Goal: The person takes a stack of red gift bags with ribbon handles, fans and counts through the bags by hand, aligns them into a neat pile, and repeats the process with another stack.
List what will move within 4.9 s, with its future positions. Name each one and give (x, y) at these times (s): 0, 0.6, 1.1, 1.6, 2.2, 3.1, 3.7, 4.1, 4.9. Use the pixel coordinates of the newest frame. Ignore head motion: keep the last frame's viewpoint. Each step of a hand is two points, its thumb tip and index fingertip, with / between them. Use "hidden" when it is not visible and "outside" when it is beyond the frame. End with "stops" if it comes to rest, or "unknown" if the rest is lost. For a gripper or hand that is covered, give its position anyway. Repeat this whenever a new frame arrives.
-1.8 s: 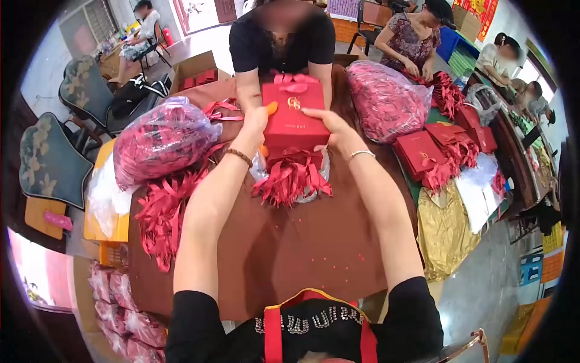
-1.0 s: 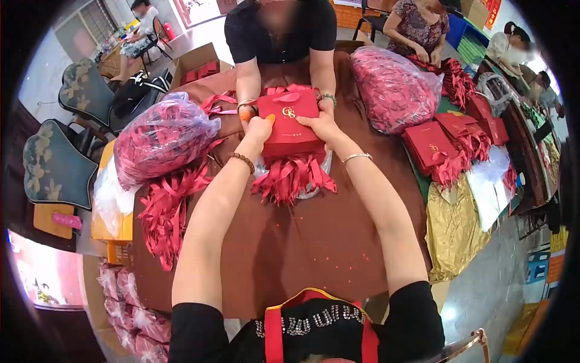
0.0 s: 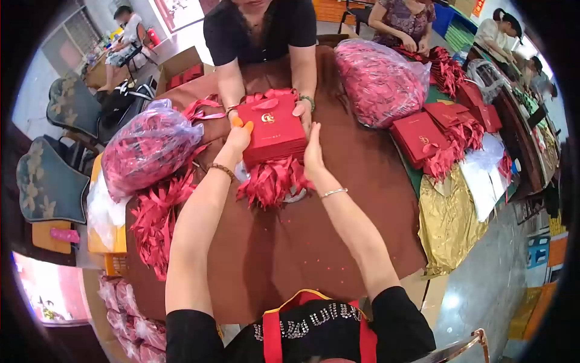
stack of red gift bags: (423, 141) (423, 141) (425, 140) (425, 147) (425, 153) (401, 188) (347, 145) (354, 166) (368, 205)
left hand: (250, 123)/(253, 127) (251, 127)/(252, 123) (415, 123)/(402, 110) (422, 137)/(402, 127) (422, 149)/(410, 136) (382, 192)/(379, 176) (310, 151)/(308, 134) (323, 168)/(319, 147) (354, 208)/(350, 174)
right hand: (318, 123)/(308, 123) (365, 144)/(365, 140) (416, 144)/(406, 148) (427, 155)/(409, 151) (431, 164)/(415, 158) (390, 214)/(395, 200) (411, 142)/(405, 144) (409, 140)/(411, 142) (404, 216)/(397, 201)

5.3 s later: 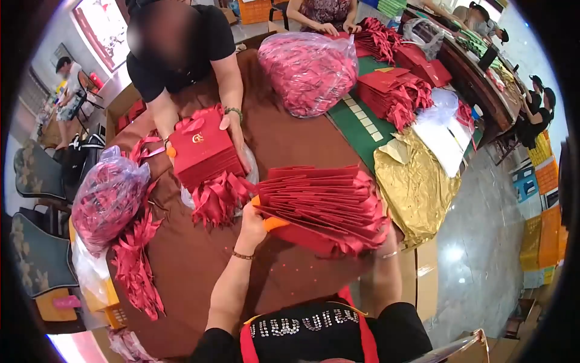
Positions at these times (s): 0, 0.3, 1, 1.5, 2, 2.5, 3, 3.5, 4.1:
stack of red gift bags: (319, 207) (313, 206) (307, 218) (304, 236) (305, 237) (309, 235) (307, 227) (299, 231) (307, 228)
left hand: (289, 222)/(283, 196) (289, 219)/(281, 196) (290, 250)/(284, 200) (293, 251)/(265, 210) (294, 269)/(271, 207) (296, 258)/(280, 214) (299, 236)/(276, 206) (248, 230)/(263, 195) (259, 207)/(273, 180)
right hand: (388, 198)/(364, 181) (385, 206)/(381, 177) (356, 184)/(356, 164) (357, 236)/(340, 205) (354, 242)/(347, 202) (368, 213)/(363, 183) (349, 200)/(333, 182) (316, 257)/(337, 196) (322, 255)/(346, 193)

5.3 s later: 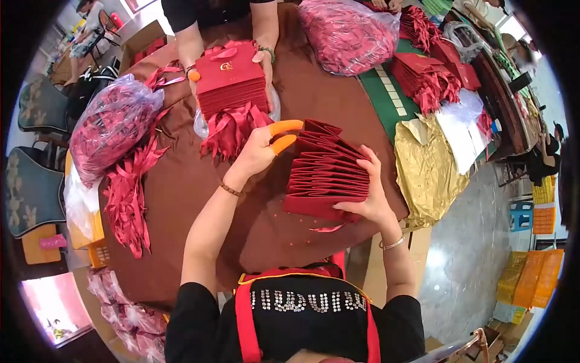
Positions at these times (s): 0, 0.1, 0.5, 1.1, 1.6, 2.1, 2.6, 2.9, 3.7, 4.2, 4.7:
stack of red gift bags: (326, 172) (327, 172) (326, 172) (326, 172) (326, 174) (327, 176) (333, 162) (335, 166) (336, 166) (332, 164) (330, 163)
left hand: (294, 140)/(299, 122) (290, 140)/(294, 124) (296, 155)/(298, 136) (291, 168)/(293, 152) (291, 176)/(291, 157) (301, 204)/(287, 130) (318, 181)/(309, 131) (325, 189)/(301, 128) (321, 191)/(311, 136) (321, 192)/(300, 129) (322, 193)/(306, 129)
right hand: (336, 207)/(358, 159) (336, 208)/(358, 158) (336, 208)/(358, 158) (335, 207)/(359, 158) (335, 206)/(359, 159) (336, 206)/(375, 150) (342, 184)/(375, 130) (383, 166)/(378, 140) (373, 161)/(382, 128) (351, 189)/(355, 155) (348, 151)/(352, 150)

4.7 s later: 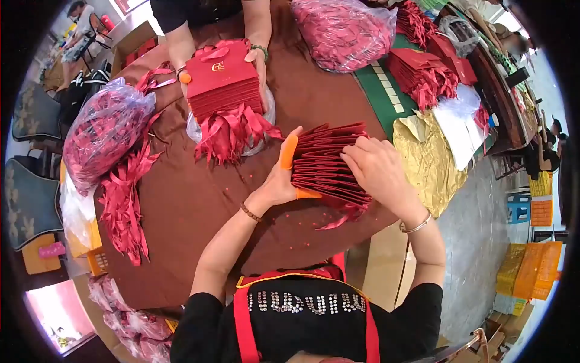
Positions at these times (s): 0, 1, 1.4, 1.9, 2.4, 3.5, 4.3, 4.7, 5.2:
stack of red gift bags: (329, 166) (332, 164) (334, 167) (336, 167) (328, 168) (325, 168) (322, 167) (320, 170) (341, 179)
left hand: (321, 197)/(303, 131) (319, 199)/(305, 133) (322, 200)/(306, 132) (323, 197)/(312, 135) (320, 189)/(290, 129) (305, 198)/(288, 140) (276, 151)/(291, 139) (314, 166)/(306, 137) (321, 195)/(323, 161)
right hand: (347, 154)/(351, 153) (355, 147)/(343, 138) (343, 149)/(333, 144) (354, 138)/(352, 126) (373, 141)/(361, 129) (330, 189)/(359, 145) (327, 187)/(360, 143) (332, 179)/(354, 145) (339, 191)/(355, 155)

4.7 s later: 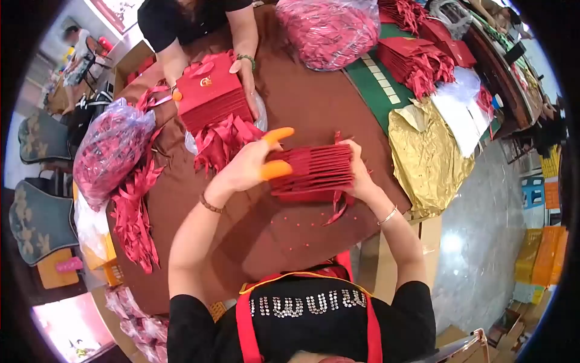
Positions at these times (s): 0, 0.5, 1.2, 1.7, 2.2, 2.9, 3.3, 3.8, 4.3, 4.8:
stack of red gift bags: (311, 171) (331, 178) (341, 153) (314, 165) (320, 167) stops
left hand: (294, 168)/(289, 140) (311, 196)/(310, 161) (315, 182)/(301, 138) (294, 187)/(294, 158) (302, 206)/(267, 133) (302, 186)/(286, 146) (297, 170)/(286, 148) (300, 184)/(283, 131) (285, 162)/(273, 130) (268, 181)/(267, 131)
right hand: (325, 179)/(342, 142) (330, 190)/(342, 152) (347, 183)/(359, 145) (344, 164)/(332, 161) (363, 189)/(353, 176) (352, 176)/(346, 155) (343, 166)/(341, 153) (341, 169)/(332, 157) (354, 171)/(340, 154) (348, 171)/(341, 150)

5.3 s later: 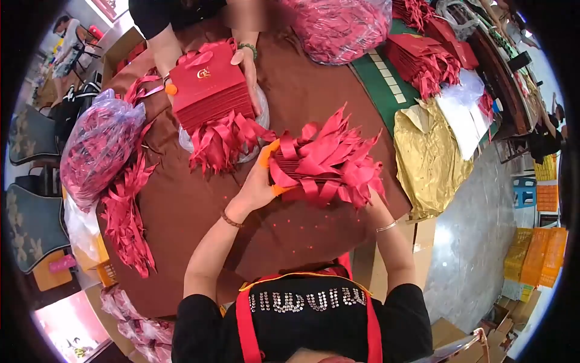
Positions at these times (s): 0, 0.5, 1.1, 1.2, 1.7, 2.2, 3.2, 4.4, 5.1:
stack of red gift bags: (324, 165) (324, 170) (322, 165) (325, 173) (363, 152) (363, 165) (356, 162) (353, 158) (334, 167)
left hand: (298, 189)/(282, 140) (301, 189)/(299, 161) (304, 188)/(293, 152) (296, 179)/(292, 154) (295, 184)/(320, 151) (319, 202)/(328, 172) (335, 208)/(332, 177) (330, 199)/(300, 136) (319, 206)/(300, 146)
right hand: (353, 175)/(343, 157) (362, 161)/(332, 162) (338, 140)/(315, 131) (341, 148)/(323, 137) (353, 166)/(328, 151) (369, 184)/(329, 159) (359, 182)/(338, 158) (347, 175)/(352, 151) (347, 172)/(344, 155)

